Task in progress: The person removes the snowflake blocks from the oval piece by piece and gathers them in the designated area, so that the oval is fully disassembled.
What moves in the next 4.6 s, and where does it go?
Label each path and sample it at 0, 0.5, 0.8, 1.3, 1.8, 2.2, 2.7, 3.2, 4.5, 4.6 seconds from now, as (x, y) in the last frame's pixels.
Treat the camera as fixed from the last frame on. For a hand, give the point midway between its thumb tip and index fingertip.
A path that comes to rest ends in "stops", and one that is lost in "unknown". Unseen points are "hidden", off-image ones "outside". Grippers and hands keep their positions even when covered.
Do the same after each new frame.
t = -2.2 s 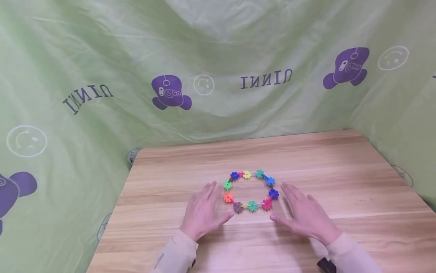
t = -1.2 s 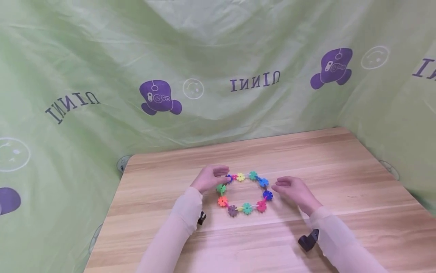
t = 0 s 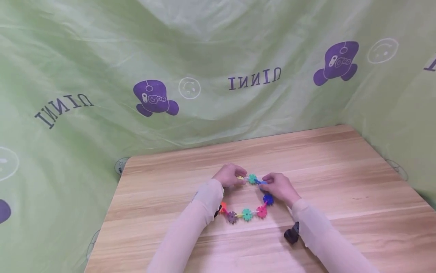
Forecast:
multicolored snowflake block chain: (245, 199) (245, 209) (244, 217) (242, 226) (241, 234) (242, 238) (239, 241) (238, 241) (237, 236) (238, 236)
light blue snowflake block: (258, 182) (258, 189) (257, 193) (255, 199) (253, 206) (253, 209) (250, 209) (253, 209) (247, 203) (247, 202)
light blue snowflake block: (264, 184) (263, 192) (264, 197) (262, 203) (260, 205) (261, 208) (257, 207) (261, 208) (256, 201) (256, 201)
dark blue snowflake block: (268, 199) (269, 211) (270, 217) (269, 224) (268, 225) (269, 229) (267, 229) (270, 230) (265, 220) (265, 219)
pink snowflake block: (266, 206) (266, 218) (267, 225) (266, 232) (267, 234) (267, 238) (266, 239) (268, 239) (265, 229) (265, 228)
red snowflake block: (262, 212) (262, 225) (263, 233) (262, 239) (265, 243) (266, 247) (264, 248) (265, 248) (263, 238) (263, 238)
white snowflake block: (255, 213) (255, 227) (256, 236) (256, 244) (258, 249) (259, 253) (258, 255) (258, 252) (257, 242) (257, 243)
left hand: (247, 179) (248, 185) (249, 192) (250, 200) (249, 208) (250, 210) (245, 212) (231, 208) (242, 202) (246, 203)
right hand: (262, 185) (260, 191) (258, 196) (257, 202) (252, 205) (251, 209) (248, 211) (253, 209) (252, 204) (253, 204)

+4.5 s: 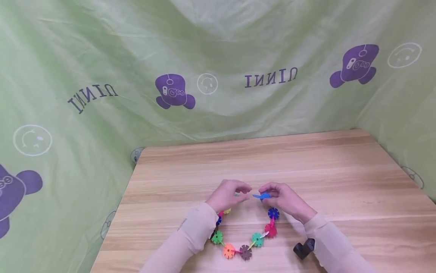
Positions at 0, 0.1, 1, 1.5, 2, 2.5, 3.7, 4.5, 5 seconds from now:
light blue snowflake block: (257, 196) (257, 196) (259, 197) (255, 194) (255, 193) (229, 171) (204, 177) stops
left hand: (251, 196) (255, 197) (261, 198) (260, 198) (258, 195) (232, 174) (203, 174) (262, 196) (263, 196)

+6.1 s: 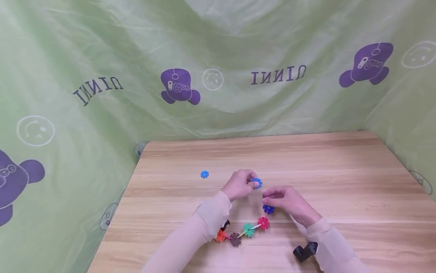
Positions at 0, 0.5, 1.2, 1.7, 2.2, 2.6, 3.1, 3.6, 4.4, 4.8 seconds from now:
light blue snowflake block: (257, 183) (218, 170) (215, 173) stops
brown snowflake block: (264, 198) (265, 196) (264, 196) (263, 194) (266, 194) (266, 192) (266, 190) (256, 181) (229, 172) (225, 172)
dark blue snowflake block: (268, 209) (270, 206) (269, 206) (267, 203) (267, 203) (267, 201) (266, 200) (267, 195) stops
pink snowflake block: (266, 215) (268, 214) (267, 213) (266, 211) (265, 211) (265, 208) (266, 206) (267, 204) stops
red snowflake block: (263, 223) (265, 221) (264, 221) (264, 219) (263, 218) (263, 215) (264, 213) (266, 211) stops
white snowflake block: (256, 227) (258, 224) (258, 225) (258, 223) (257, 222) (257, 219) (257, 218) (261, 217) stops
left hand: (259, 185) (219, 172) (213, 171) (247, 183) (268, 198) (268, 194) (267, 192) (259, 182) (229, 172) (225, 170)
right hand: (264, 200) (265, 197) (265, 198) (266, 199) (267, 199) (268, 198) (267, 198) (267, 196) (273, 197) (273, 196)

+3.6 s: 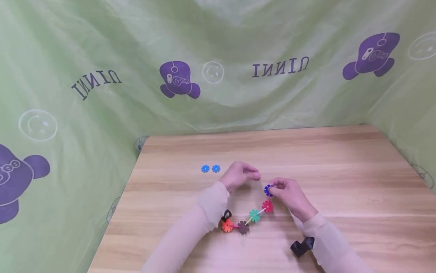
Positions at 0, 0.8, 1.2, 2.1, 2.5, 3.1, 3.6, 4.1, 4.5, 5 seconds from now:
brown snowflake block: (258, 176) (229, 167) stops
dark blue snowflake block: (268, 190) (271, 191) (271, 190) (269, 187) (267, 186) (269, 185) (263, 173) (241, 165) (239, 170) hidden
pink snowflake block: (268, 199) (270, 199) (270, 198) (269, 195) (267, 195) (268, 193) (268, 196) (273, 193) (274, 193) (271, 188)
red snowflake block: (267, 206) (269, 207) (269, 206) (268, 203) (267, 203) (268, 201) (269, 205) (274, 202) (275, 202) (271, 196)
white snowflake block: (262, 212) (263, 211) (263, 211) (262, 208) (262, 208) (263, 207) (265, 210) (269, 207) (270, 208) (267, 203)
left hand: (260, 177) (229, 167) (225, 165) (268, 188) (270, 187) (270, 186) (265, 176) (242, 165) (236, 166) (253, 173)

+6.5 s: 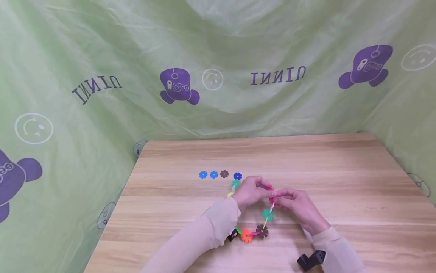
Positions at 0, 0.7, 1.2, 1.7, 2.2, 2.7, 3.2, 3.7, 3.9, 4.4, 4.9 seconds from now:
multicolored snowflake block chain: (249, 213) (253, 222) (252, 223) (251, 222) (250, 222) (254, 221) (255, 220) (253, 225) (252, 222) (253, 220) (253, 218)
pink snowflake block: (270, 189) (259, 173) (251, 172) stops
red snowflake block: (274, 199) (276, 202) (277, 201) (274, 200) (273, 197) (274, 195) (275, 193) (243, 167) (223, 162) (206, 164) (206, 164)
white snowflake block: (272, 207) (275, 211) (276, 210) (273, 209) (271, 207) (274, 205) (274, 202) (273, 202) (272, 200) (273, 198) (272, 195)
left hand: (275, 192) (260, 173) (252, 172) (250, 170) (276, 202) (277, 199) (277, 198) (247, 170) (224, 163) (207, 165) (212, 163)

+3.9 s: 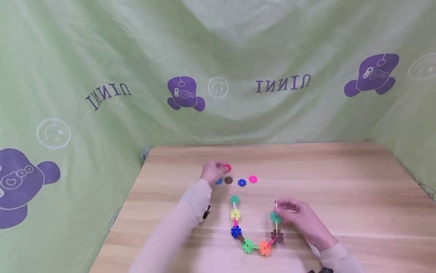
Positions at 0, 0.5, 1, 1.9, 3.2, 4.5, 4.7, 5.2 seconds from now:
red snowflake block: (227, 168) (210, 169) stops
white snowflake block: (276, 206) (277, 205) (276, 202) (278, 203) (253, 173) (225, 167) (222, 167) (222, 167)
left hand: (228, 169) (212, 170) (217, 168) (284, 206) (255, 174) (241, 173) (270, 193) (283, 209)

